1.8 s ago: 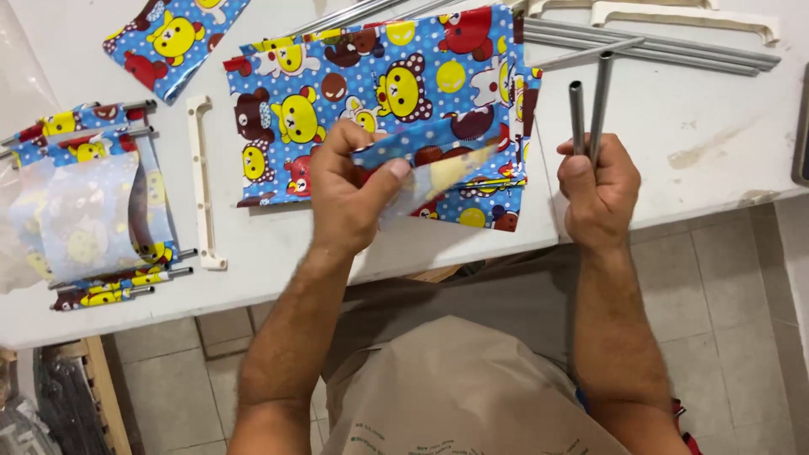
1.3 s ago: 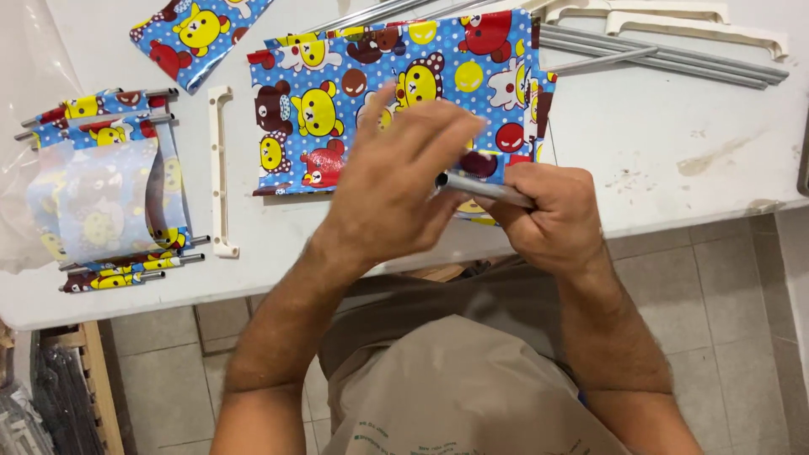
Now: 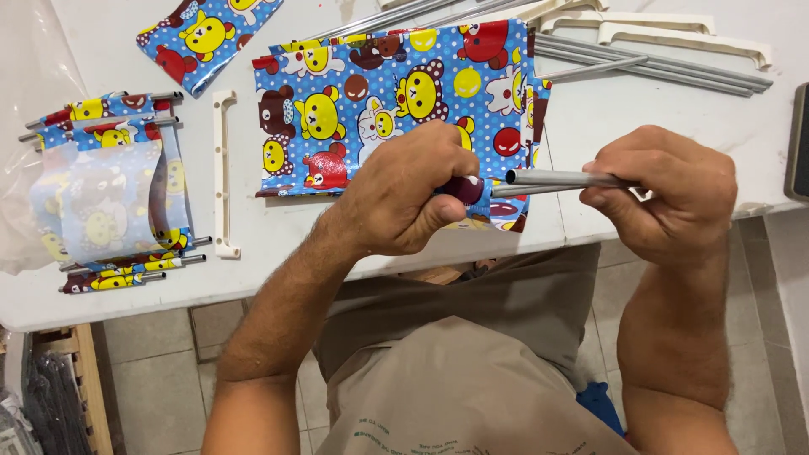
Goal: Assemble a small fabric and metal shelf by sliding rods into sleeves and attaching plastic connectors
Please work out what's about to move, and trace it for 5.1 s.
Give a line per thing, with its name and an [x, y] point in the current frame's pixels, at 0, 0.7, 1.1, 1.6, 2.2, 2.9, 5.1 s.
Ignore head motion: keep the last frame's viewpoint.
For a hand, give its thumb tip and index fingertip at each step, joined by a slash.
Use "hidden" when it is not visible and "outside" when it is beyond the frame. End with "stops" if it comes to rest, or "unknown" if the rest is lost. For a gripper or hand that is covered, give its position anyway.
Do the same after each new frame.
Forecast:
small bear-print fabric strip: [461, 192] [452, 162] [467, 125] [388, 63] [392, 72] [392, 80] hidden
short metal rod: [537, 190] [470, 169] hidden hidden hidden hidden hidden
short metal rod: [569, 178] [575, 100] [514, 192] [551, 209] [502, 163] [482, 155] hidden
left hand: [454, 211]/[469, 185] [529, 176]/[512, 173] [438, 73]/[477, 24] [416, 175]/[420, 160] [420, 157]/[418, 134] [429, 153]/[426, 144] unknown
right hand: [585, 187]/[593, 174] [561, 166]/[555, 146] [526, 231]/[514, 232] [559, 224]/[542, 217] [513, 185]/[506, 171] [500, 164]/[500, 155] [483, 130]/[482, 106]

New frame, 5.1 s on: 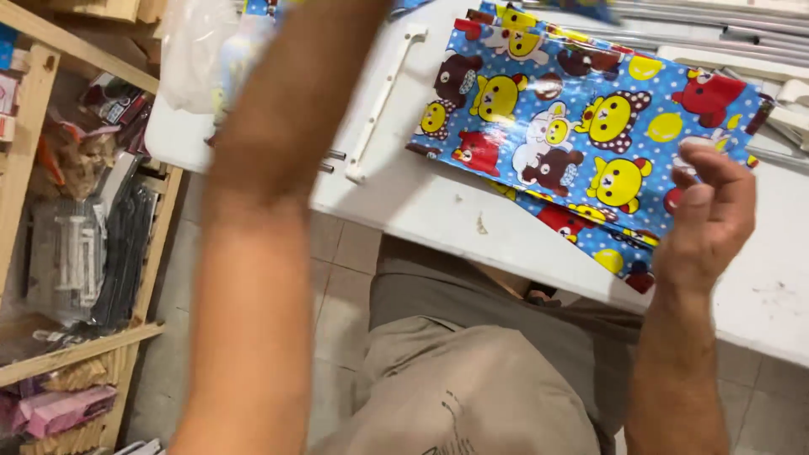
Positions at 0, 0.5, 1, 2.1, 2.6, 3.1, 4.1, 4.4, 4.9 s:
small bear-print fabric strip: hidden outside [279, 44] stops
stack of bear-print fabric panels: [588, 133] [588, 133] [574, 138] [485, 238] [454, 158] [441, 170] stops
long metal rod: [800, 167] [800, 167] [800, 167] [800, 167] [800, 167] [800, 167] [800, 167] [655, 219] [719, 94]
white plastic connector: hidden hidden hidden [723, 103] [723, 103] [760, 73] [776, 85] outside outside
pile of metal rods and white connectors: [733, 57] [733, 57] [733, 57] [733, 57] [733, 57] [765, 64] outside outside outside
right hand: [699, 185]/[697, 158] [719, 252]/[734, 239] [696, 179]/[765, 169] [543, 330]/[558, 302] [597, 298]/[637, 220] [646, 20]/outside [731, 106]/[802, 12] [628, 178]/[666, 151] [712, 83]/[734, 108]

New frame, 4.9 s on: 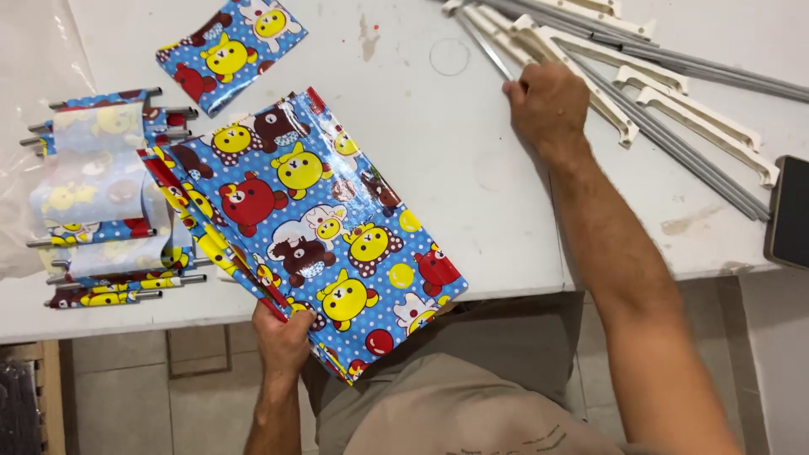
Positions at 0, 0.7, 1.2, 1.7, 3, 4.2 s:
stack of bear-print fabric panels: [310, 234] [405, 134] [430, 108] [414, 57] [407, 64] [407, 64]
long metal rod: [518, 86] [585, 110] [587, 113] [589, 112] [589, 104] [600, 209]
left hand: [308, 311]/[302, 298] [374, 225]/[369, 172] [369, 143]/[359, 101] [450, 83]/[455, 51] [497, 207]/[496, 197] [523, 190]/[526, 185]
right hand: [506, 82]/[529, 96] [539, 116]/[554, 113] [546, 116]/[553, 120] [551, 116]/[560, 111] [597, 128]/[605, 105] [660, 224]/[641, 219]

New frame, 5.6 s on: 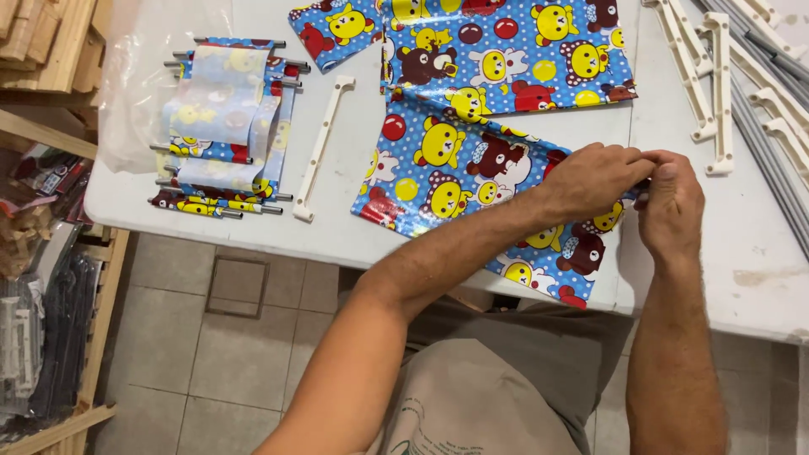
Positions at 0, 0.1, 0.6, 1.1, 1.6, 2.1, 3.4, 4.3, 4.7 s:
large bear-print fabric panel: [493, 196] [503, 189] [501, 177] [481, 206] [494, 198] stops
long metal rod: [525, 139] [528, 136] [529, 120] [515, 142] stops
long metal rod: hidden hidden hidden [777, 166] outside [698, 348] [678, 392] [682, 394] [699, 398]
left hand: [637, 178]/[645, 178] [643, 173]/[654, 163] [532, 179]/[534, 177] [520, 267]/[523, 237] [574, 93]/[579, 90] [581, 295]/[581, 286] [599, 305]/[598, 284] stops
right hand: [671, 160]/[642, 158] [655, 164]/[667, 148] [669, 172]/[683, 154] [775, 205]/[783, 208] outside [736, 390]/[739, 391] [714, 427]/[719, 429] [720, 428]/[725, 430] [725, 420]/[736, 426]

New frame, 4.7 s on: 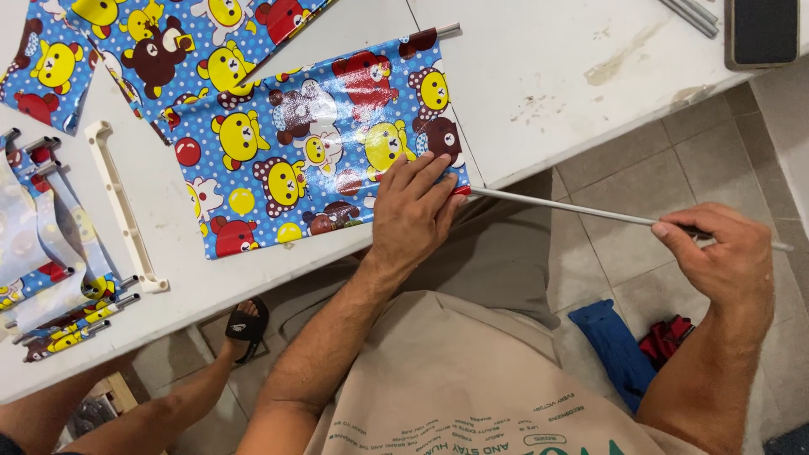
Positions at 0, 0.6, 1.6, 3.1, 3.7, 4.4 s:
large bear-print fabric panel: [322, 147] [338, 141] [334, 137] [313, 142] [308, 149] [298, 153]
long metal rod: [313, 71] [313, 71] [313, 71] [281, 68] [281, 69] [260, 69]
long metal rod: [619, 217] [485, 174] [336, 214] stops
white plastic connector: hidden hidden hidden [505, 85] [470, 90] [457, 86]
left hand: [464, 194]/[455, 176] [477, 185]/[470, 165] [358, 199]/[362, 179] [390, 10]/[385, 8] [395, 8]/[392, 22] [380, 13]/[385, 25]
right hand: [653, 222]/[665, 222] [496, 165]/[490, 153] [435, 200]/[434, 128] [494, 31]/outside [439, 9]/outside [425, 9]/outside

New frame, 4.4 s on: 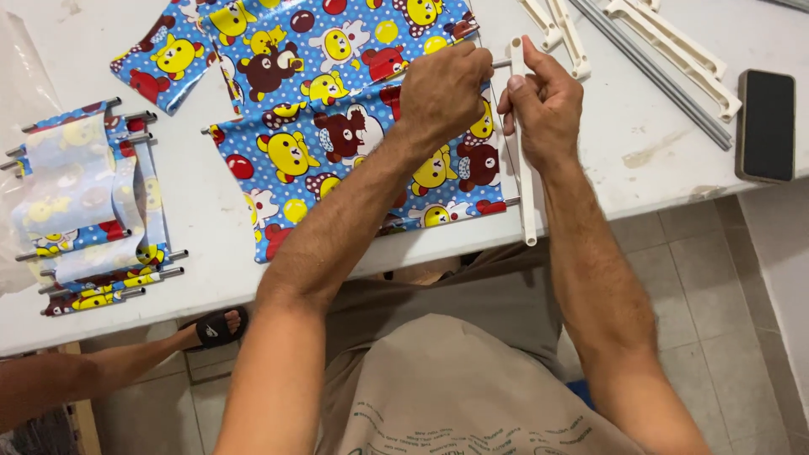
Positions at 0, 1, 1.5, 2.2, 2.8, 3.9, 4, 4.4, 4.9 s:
large bear-print fabric panel: [367, 171] [374, 167] [352, 152] [381, 138] [455, 69] [461, 100] [464, 114] [372, 177] [372, 177]
long metal rod: [360, 96] [372, 108] [342, 86] [381, 68] [318, 72] [310, 65] [333, 67] [357, 114] [357, 114]
long metal rod: [389, 230] [392, 232] [386, 228] [387, 221] [569, 62] [543, 125] [539, 148] [389, 241] [389, 241]
white plastic connector: [523, 142] [529, 144] [525, 135] [529, 126] [432, 143] [346, 222] [309, 241] [236, 215] [236, 215]
left hand: [473, 75]/[474, 84] [521, 224]/[511, 212] [513, 219]/[502, 215] [518, 229]/[523, 217] [353, 143]/[356, 136] [295, 119]/[299, 86] [281, 121]/[303, 103] [332, 192]/[328, 179] unknown
right hand: [513, 79]/[522, 35] [536, 172]/[534, 140] [534, 163]/[531, 132] [532, 164]/[542, 124] [537, 156]/[574, 131] [471, 208]/[477, 166] [453, 247]/[454, 196] [494, 256]/[474, 230] [581, 52]/[579, 33]

